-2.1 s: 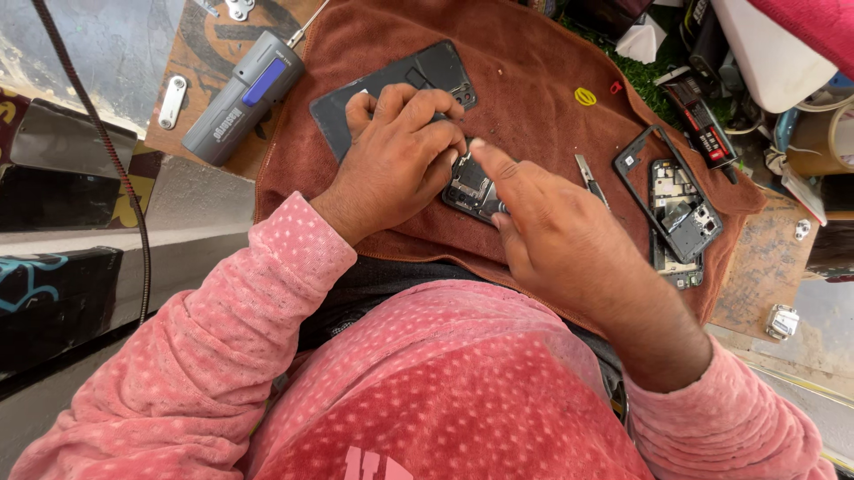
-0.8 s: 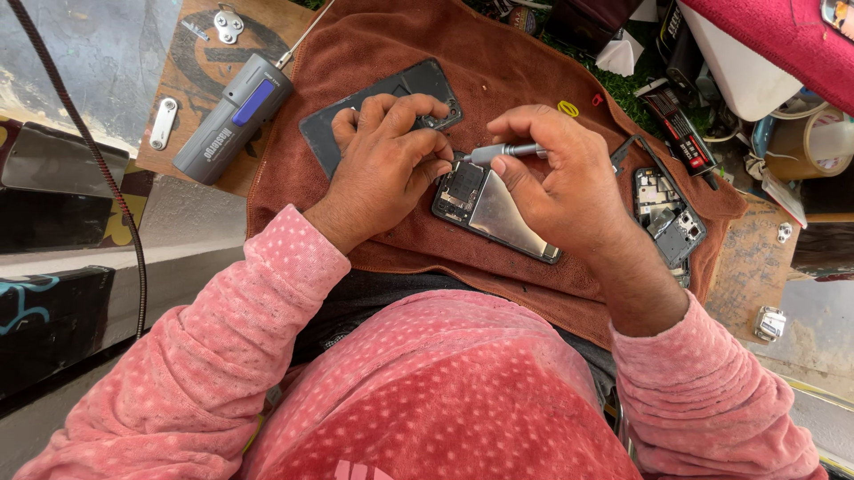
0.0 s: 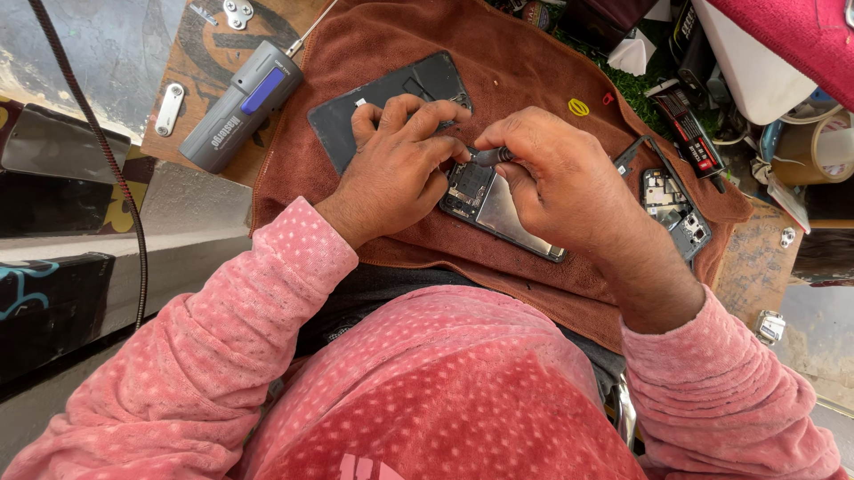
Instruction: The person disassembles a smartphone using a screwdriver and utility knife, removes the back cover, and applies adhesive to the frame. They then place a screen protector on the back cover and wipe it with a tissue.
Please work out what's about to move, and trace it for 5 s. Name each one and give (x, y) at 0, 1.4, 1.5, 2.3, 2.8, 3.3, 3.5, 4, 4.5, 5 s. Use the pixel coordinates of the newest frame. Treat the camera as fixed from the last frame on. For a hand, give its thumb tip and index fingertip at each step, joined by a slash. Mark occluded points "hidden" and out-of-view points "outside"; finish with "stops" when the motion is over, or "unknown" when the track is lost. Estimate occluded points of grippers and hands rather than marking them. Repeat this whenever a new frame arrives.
grey precision screwdriver: (494, 156) (493, 145) (491, 145) (482, 144) (507, 147) (529, 149) (527, 155) (518, 165) (502, 179) (468, 187)
opened smartphone with silver battery bay: (499, 211) (499, 211) (499, 211) (499, 211) (499, 211) (499, 211) (499, 211) (510, 199) (487, 193) (472, 174)
left hand: (435, 177)/(454, 164) (407, 129)/(387, 127) (410, 147)/(380, 144) (409, 108)/(403, 102) (451, 153)/(443, 145) (457, 163)/(454, 154) (461, 171)/(453, 162) (457, 186)/(454, 176) (448, 207)/(451, 192) (448, 209)/(452, 181)
right hand: (505, 168)/(484, 143) (488, 154)/(476, 84) (478, 144)/(469, 109) (473, 151)/(471, 85) (470, 135)/(475, 112) (515, 141)/(522, 111) (518, 147)/(521, 121) (509, 171)/(506, 134) (490, 190)/(480, 162) (476, 198)/(463, 177)

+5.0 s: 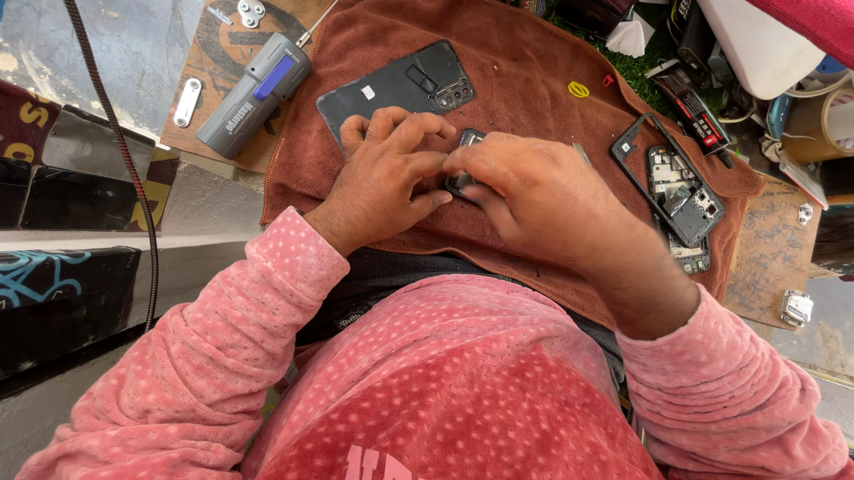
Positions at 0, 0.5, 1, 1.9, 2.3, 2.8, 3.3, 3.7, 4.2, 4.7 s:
grey precision screwdriver: (460, 180) hidden hidden (533, 154) (540, 145) (549, 143) (559, 140) (556, 146) (529, 152) (537, 147)
opened smartphone with silver battery bay: (467, 167) (514, 193) (514, 193) (514, 193) (514, 193) (514, 193) (521, 198) (519, 200) stops
left hand: (446, 204)/(449, 176) (409, 123)/(405, 105) (415, 136)/(414, 127) (463, 174)/(455, 166) (477, 167)/(471, 159) (481, 161)/(474, 153) (494, 159)/(490, 152) (493, 171)/(493, 161) (488, 177)/(494, 153) (479, 173)/(493, 149)
right hand: (469, 191)/(455, 170) (462, 192)/(439, 139) (458, 200)/(438, 137) (531, 148)/(529, 123) (534, 150)/(532, 122) (544, 155)/(537, 128) (555, 141)/(553, 123) (552, 152)/(550, 129) (538, 163)/(516, 145) (535, 157)/(531, 132)

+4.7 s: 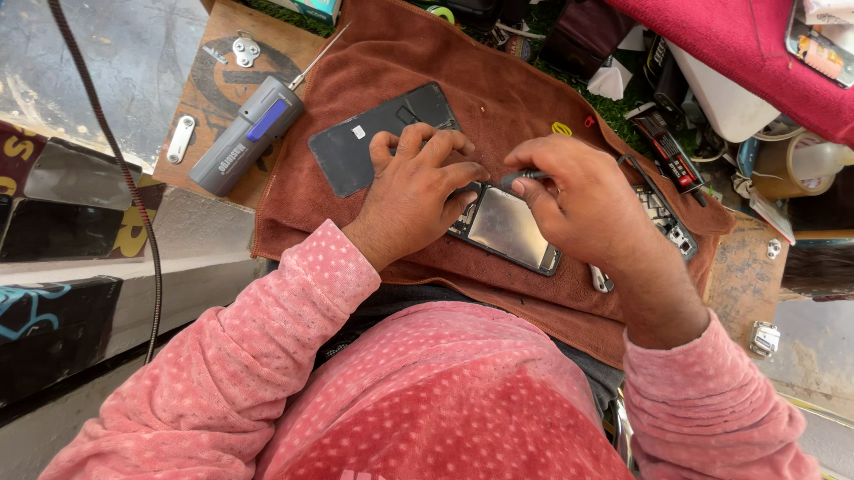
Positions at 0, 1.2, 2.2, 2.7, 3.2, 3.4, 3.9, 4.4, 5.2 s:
grey precision screwdriver: (520, 177) (541, 184) (532, 172) (499, 177) (493, 176) (490, 176) (499, 173) hidden hidden
left hand: (467, 199)/(480, 178) (477, 194)/(478, 186) (402, 114)/(392, 119) (401, 139)/(399, 131) (412, 150)/(407, 147) (411, 146)/(405, 144) (420, 129)/(408, 108) (437, 160)/(435, 152) (447, 184)/(438, 175)
right hand: (518, 186)/(515, 164) (513, 200)/(565, 155) (506, 182)/(553, 141) (504, 161)/(526, 168) (498, 163)/(495, 145) (498, 174)/(483, 139) (490, 168)/(497, 135) (486, 166)/(490, 145) (486, 164)/(482, 132)

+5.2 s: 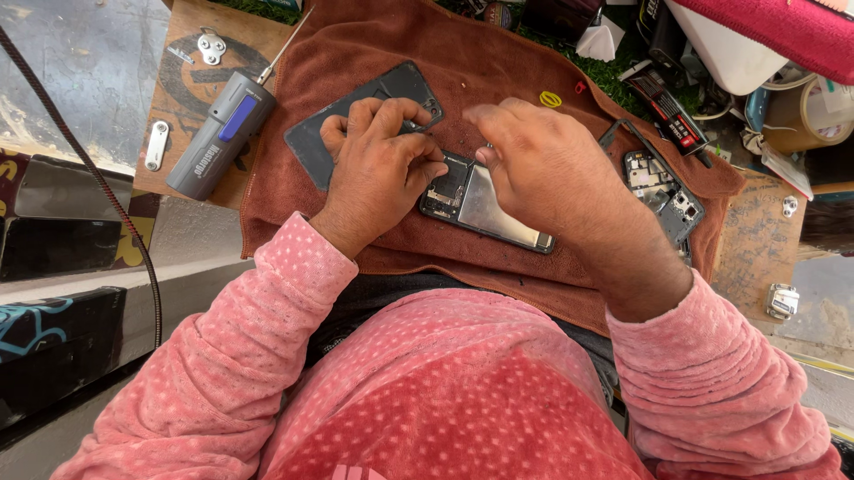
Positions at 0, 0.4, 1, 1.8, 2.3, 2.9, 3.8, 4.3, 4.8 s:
grey precision screwdriver: hidden (491, 146) (473, 157) hidden hidden hidden (569, 190) (591, 212) (587, 237)
opened smartphone with silver battery bay: (484, 204) (484, 204) (484, 204) (484, 204) (484, 204) (484, 204) (484, 204) (484, 204) (508, 201)
left hand: (443, 173)/(432, 164) (443, 177)/(432, 168) (434, 197)/(431, 181) (403, 126)/(388, 128) (400, 155)/(396, 145) (401, 139)/(389, 131) (500, 201)/(496, 193) (517, 217)/(514, 210) (519, 255)/(529, 241)
right hand: (478, 151)/(472, 117) (482, 138)/(484, 118) (466, 169)/(460, 139) (457, 182)/(429, 148) (438, 162)/(419, 104) (428, 182)/(393, 137) (570, 180)/(577, 158) (589, 207)/(596, 181) (586, 247)/(580, 221)

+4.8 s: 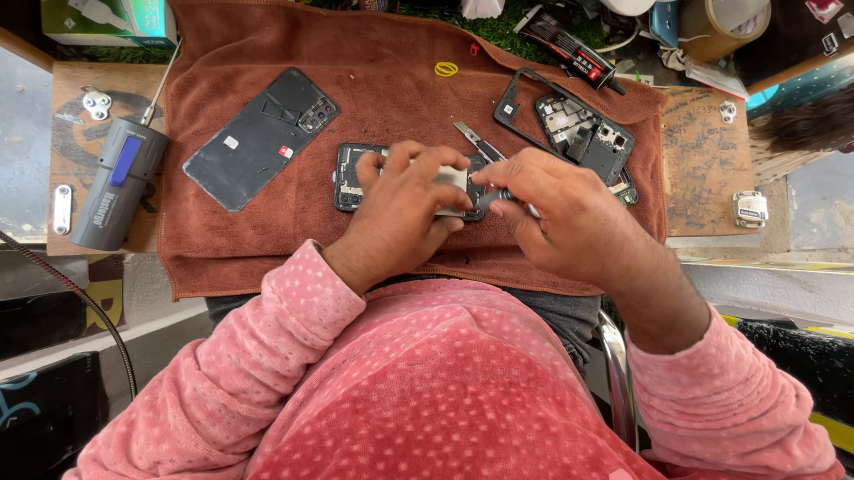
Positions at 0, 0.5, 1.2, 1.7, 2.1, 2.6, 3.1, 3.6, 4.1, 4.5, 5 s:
grey precision screwdriver: (496, 196) (486, 207) (474, 211) (461, 217) (464, 217) (477, 212) (498, 190) (519, 168) (504, 168) (492, 161) (481, 165)
opened smartphone with silver battery bay: (411, 183) (405, 183) (436, 189) (427, 197) (427, 197) (427, 197) (427, 197) (427, 197) (427, 197) (394, 201) (417, 206)
left hand: (456, 231)/(460, 214) (456, 231)/(466, 221) (435, 235)/(426, 156) (280, 132)/(262, 128) (289, 134)/(280, 138) (309, 124)/(295, 127) (428, 171)/(432, 166) (454, 187)/(453, 181) (456, 187)/(455, 179) (458, 199)/(467, 175) (424, 179)/(425, 168)
right hand: (500, 206)/(483, 182) (496, 219)/(481, 195) (480, 202)/(480, 173) (467, 217)/(458, 192) (474, 210)/(468, 171) (476, 208)/(487, 187) (476, 215)/(466, 182) (516, 154)/(518, 134) (507, 179)/(494, 137) (492, 169)/(484, 138) (489, 168)/(468, 119)

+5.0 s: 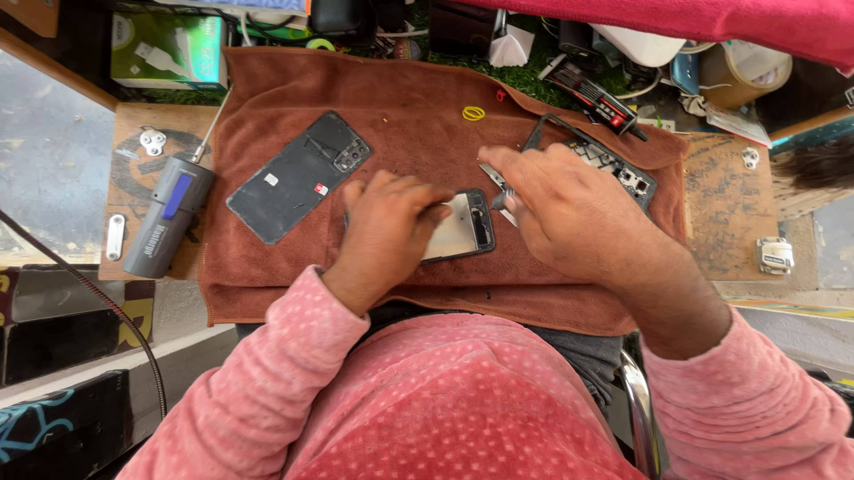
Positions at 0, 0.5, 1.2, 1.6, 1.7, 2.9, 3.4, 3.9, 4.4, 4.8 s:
grey precision screwdriver: (500, 201) (494, 208) (494, 209) (491, 212) (478, 177) (466, 172) (566, 223) (532, 253) (531, 196) (500, 201)
opened smartphone with silver battery bay: (448, 227) (448, 227) (448, 227) (448, 227) (448, 227) (448, 227) (448, 227) (430, 225) (454, 245) (453, 243)
left hand: (445, 211)/(446, 201) (258, 178)/(258, 183) (322, 205)/(308, 192) (279, 204)/(274, 208) (253, 214)/(249, 214) (263, 191)/(255, 188) (400, 247)/(389, 246) (468, 266)/(466, 259) (482, 220)/(477, 209) (475, 232)/(477, 205)
right hand: (508, 205)/(489, 159) (502, 200)/(495, 149) (494, 207)/(506, 187) (493, 204)/(488, 179) (484, 180)/(478, 156) (474, 187)/(489, 181) (569, 216)/(601, 181) (522, 261)/(560, 229) (516, 203)/(538, 179) (503, 207)/(500, 192)

